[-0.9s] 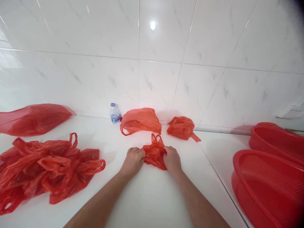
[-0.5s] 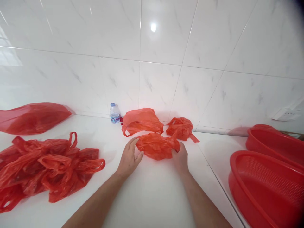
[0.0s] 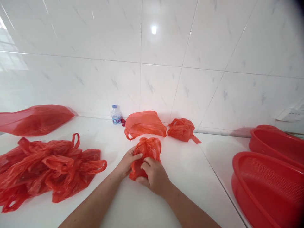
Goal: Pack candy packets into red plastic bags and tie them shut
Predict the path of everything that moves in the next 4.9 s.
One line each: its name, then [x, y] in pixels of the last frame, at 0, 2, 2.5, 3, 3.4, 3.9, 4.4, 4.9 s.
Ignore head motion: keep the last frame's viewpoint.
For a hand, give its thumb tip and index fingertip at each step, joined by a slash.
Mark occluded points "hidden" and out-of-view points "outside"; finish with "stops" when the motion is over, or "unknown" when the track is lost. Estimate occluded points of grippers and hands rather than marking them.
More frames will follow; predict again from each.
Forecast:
red plastic bag: [146, 155] [163, 159] [158, 158] [158, 158] [160, 163] [160, 167] [156, 158] [148, 153]
left hand: [143, 152]/[145, 150] [150, 168]/[145, 170] [155, 164]/[158, 167] [149, 167]/[151, 149] [147, 168]/[145, 164] [155, 174]/[164, 166] [152, 163]/[155, 157] [167, 186]/[175, 185]
right hand: [138, 175]/[143, 172] [164, 153]/[166, 148] unknown

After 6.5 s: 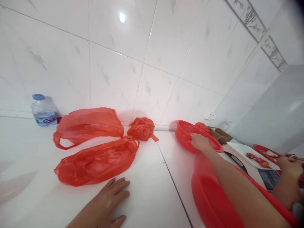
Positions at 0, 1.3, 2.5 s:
red plastic colander basket: [197, 139] [164, 151] [173, 154]
red plastic colander basket: [228, 196] [251, 211] [221, 151]
left hand: [117, 216]/[131, 196] [121, 213]/[130, 196] [104, 185]/[111, 170]
right hand: [189, 138]/[190, 136] outside [183, 194]/[175, 180]

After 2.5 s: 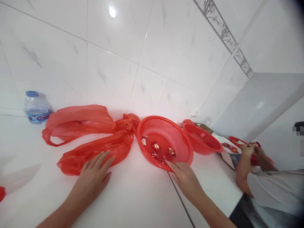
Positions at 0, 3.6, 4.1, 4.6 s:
red plastic bag: [97, 152] [111, 172] [109, 169] [114, 171]
red plastic colander basket: [165, 143] [191, 177] stops
left hand: [108, 170]/[113, 159] [87, 173]/[80, 157] [88, 172]/[79, 157] [87, 174]/[81, 158]

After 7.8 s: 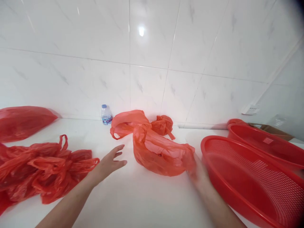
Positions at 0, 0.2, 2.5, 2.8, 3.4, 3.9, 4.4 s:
red plastic bag: [161, 154] [162, 154] [151, 154] [153, 155] [151, 155] [152, 146] [153, 151]
right hand: [193, 150]/[186, 147] [188, 155]/[187, 159] unknown

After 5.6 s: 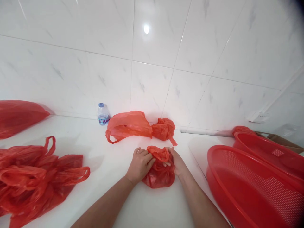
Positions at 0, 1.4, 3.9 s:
left hand: [154, 158]/[153, 163] [154, 160]/[153, 161] [103, 140]/[87, 124]
right hand: [172, 146]/[164, 155] [172, 148]/[168, 146] [155, 159]/[152, 160]

